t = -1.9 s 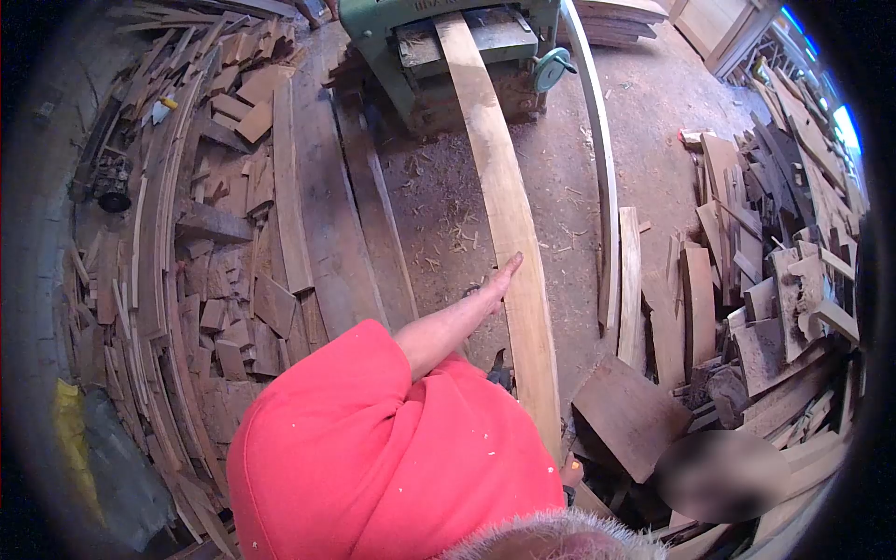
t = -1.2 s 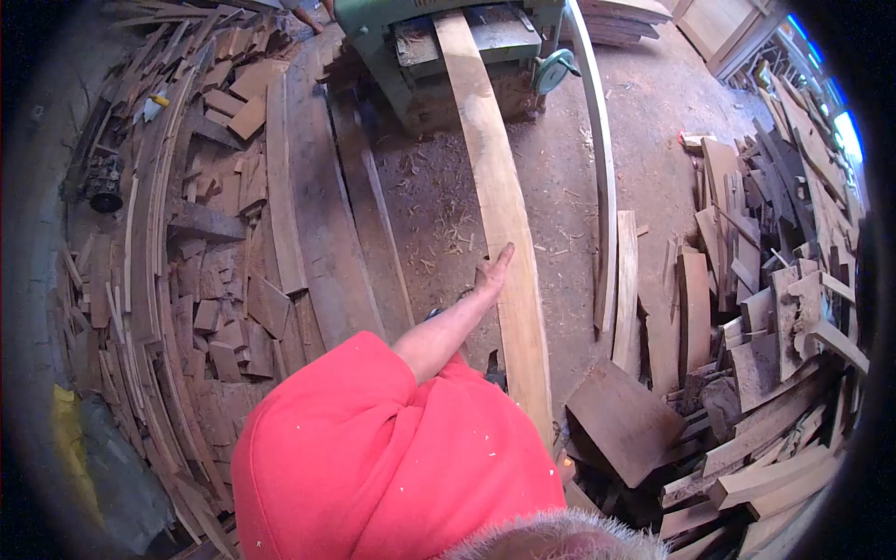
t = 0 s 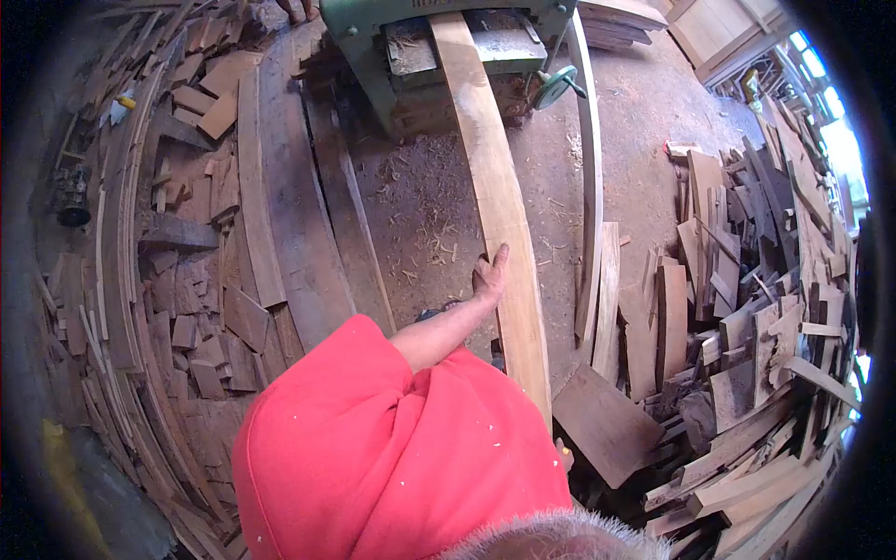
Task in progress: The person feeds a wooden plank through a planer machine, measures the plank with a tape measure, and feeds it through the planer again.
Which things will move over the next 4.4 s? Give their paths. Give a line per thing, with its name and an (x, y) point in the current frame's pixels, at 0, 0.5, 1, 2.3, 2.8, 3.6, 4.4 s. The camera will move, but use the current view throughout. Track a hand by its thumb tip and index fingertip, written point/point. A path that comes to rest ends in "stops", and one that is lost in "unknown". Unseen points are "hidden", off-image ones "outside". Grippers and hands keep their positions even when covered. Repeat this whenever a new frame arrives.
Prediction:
long light wooden plank: (508, 238) (507, 222) (506, 201) (514, 241) (514, 242) (516, 256) (508, 240)
small orange tape measure: (563, 451) (567, 438) hidden (573, 382) (572, 397) stops
left hand: (507, 246)/(497, 261) (503, 224)/(495, 240) (502, 205)/(495, 224) (525, 304)/(521, 310) (517, 307)/(511, 315) (512, 318)/(509, 325) (514, 324)/(509, 330)
right hand: (558, 439)/(557, 451) (558, 425)/(559, 436) (562, 413)/(564, 424) (566, 369)/(560, 383) (564, 384)/(560, 394) stops

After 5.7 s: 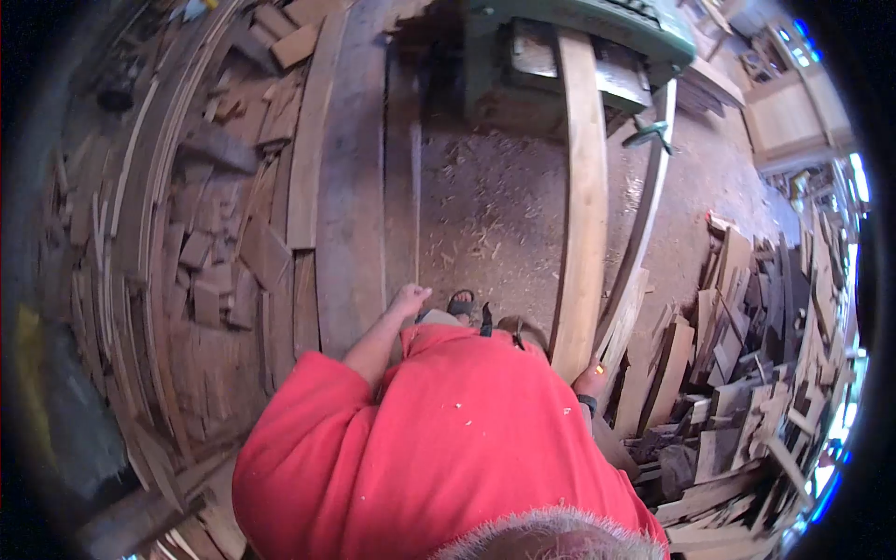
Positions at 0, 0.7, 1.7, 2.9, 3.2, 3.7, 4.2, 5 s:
long light wooden plank: (588, 203) (586, 159) (575, 48) stops
small orange tape measure: (599, 370) (605, 341) outside outside outside outside outside outside
left hand: (430, 291)/(424, 299) (422, 268)/(417, 280) (372, 177)/(371, 193) (318, 59)/(317, 70) (306, 26)/(305, 37) (312, 6)/(311, 15) outside outside
right hand: (595, 354)/(595, 361) (601, 323)/(602, 335) outside outside outside outside outside outside

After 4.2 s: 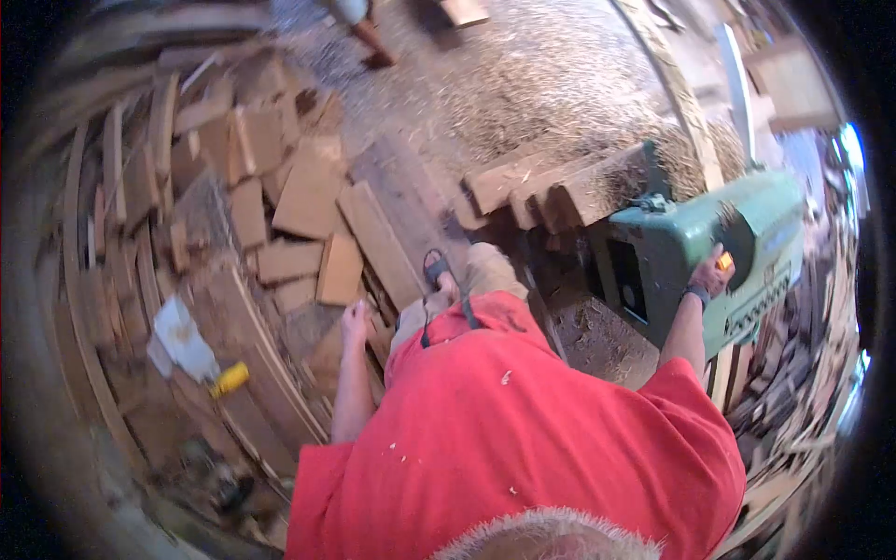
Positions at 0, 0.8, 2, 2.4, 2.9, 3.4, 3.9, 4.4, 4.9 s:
long light wooden plank: (693, 126) (693, 126) (648, 78) (637, 81) (635, 83) (612, 58) (604, 43) stops
small orange tape measure: (724, 260) (725, 268) (506, 116) (524, 90) (547, 105) (535, 79) (548, 76) (542, 76) (531, 72)
left hand: (362, 301)/(366, 305) (384, 170)/(382, 180) outside (647, 12)/(649, 13) (645, 9)/(629, 7) (632, 1)/outside outside (646, 5)/(632, 8) (638, 12)/(627, 10)
right hand: (718, 243)/(726, 258) (725, 252)/(728, 272) (504, 104)/(505, 119) (524, 77)/(516, 87) (547, 93)/(539, 98) (537, 69)/(528, 72) (551, 67)/(543, 71) (546, 67)/(538, 71) (535, 64)/(525, 65)

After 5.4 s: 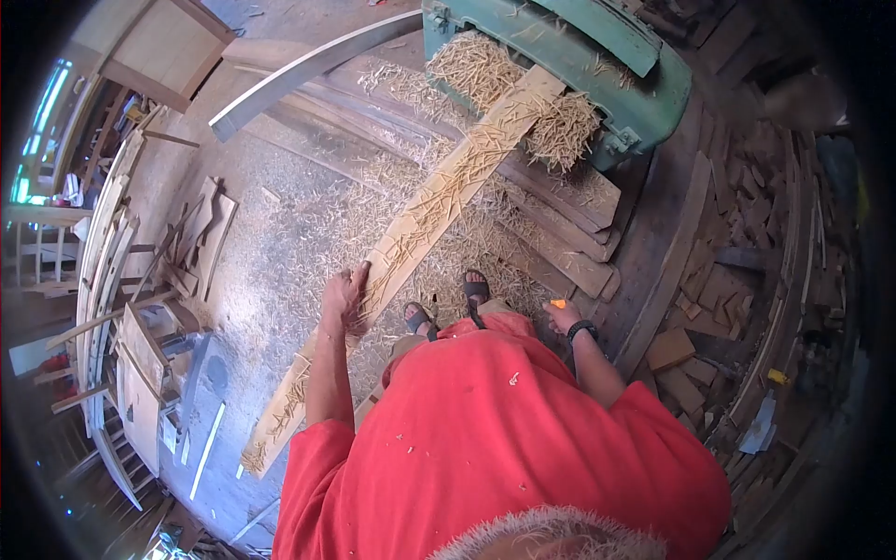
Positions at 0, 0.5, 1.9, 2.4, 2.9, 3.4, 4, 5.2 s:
long light wooden plank: (381, 273) (374, 288) (359, 312) (368, 299) (385, 280) (375, 296) (366, 307) (371, 300)
small orange tape measure: (559, 304) (559, 307) (535, 325) (526, 318) (528, 277) (512, 292) (510, 277) (483, 208)
left hand: (364, 264)/(352, 282) (352, 285)/(342, 303) (353, 284)/(349, 297) (345, 291)/(344, 305) (368, 271)/(364, 290) (356, 288)/(349, 308) (340, 312)/(336, 330) (338, 318)/(334, 337)
right hand: (543, 304)/(550, 310) (544, 310)/(549, 315) (520, 327)/(528, 332) (508, 324)/(517, 328) (511, 279)/(518, 284) (496, 295)/(504, 301) (493, 279)/(499, 286) (467, 202)/(470, 199)

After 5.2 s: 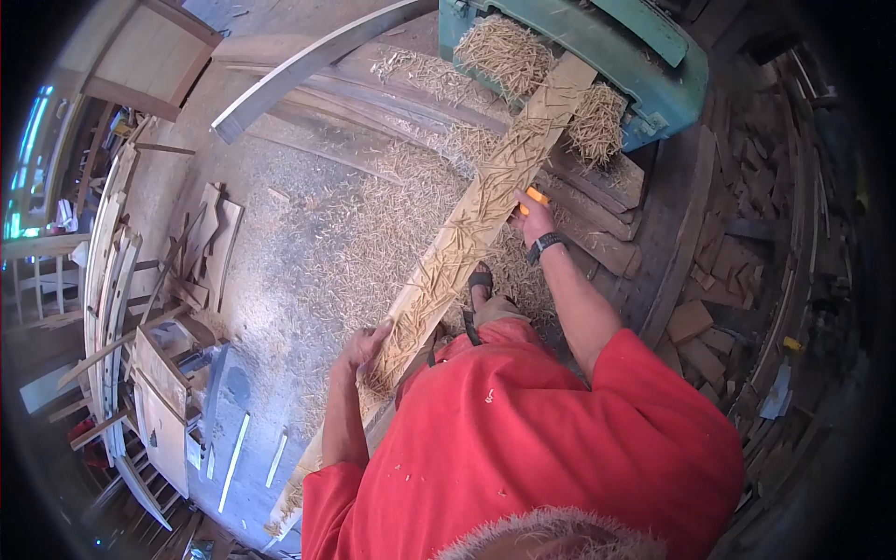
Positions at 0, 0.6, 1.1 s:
small orange tape measure: (532, 199) (521, 218) (543, 190)
left hand: (389, 324)/(381, 342) (390, 323)/(378, 344) (380, 346)/(373, 361)
right hand: (517, 193)/(517, 189) (506, 213)/(504, 210) (528, 179)/(527, 180)

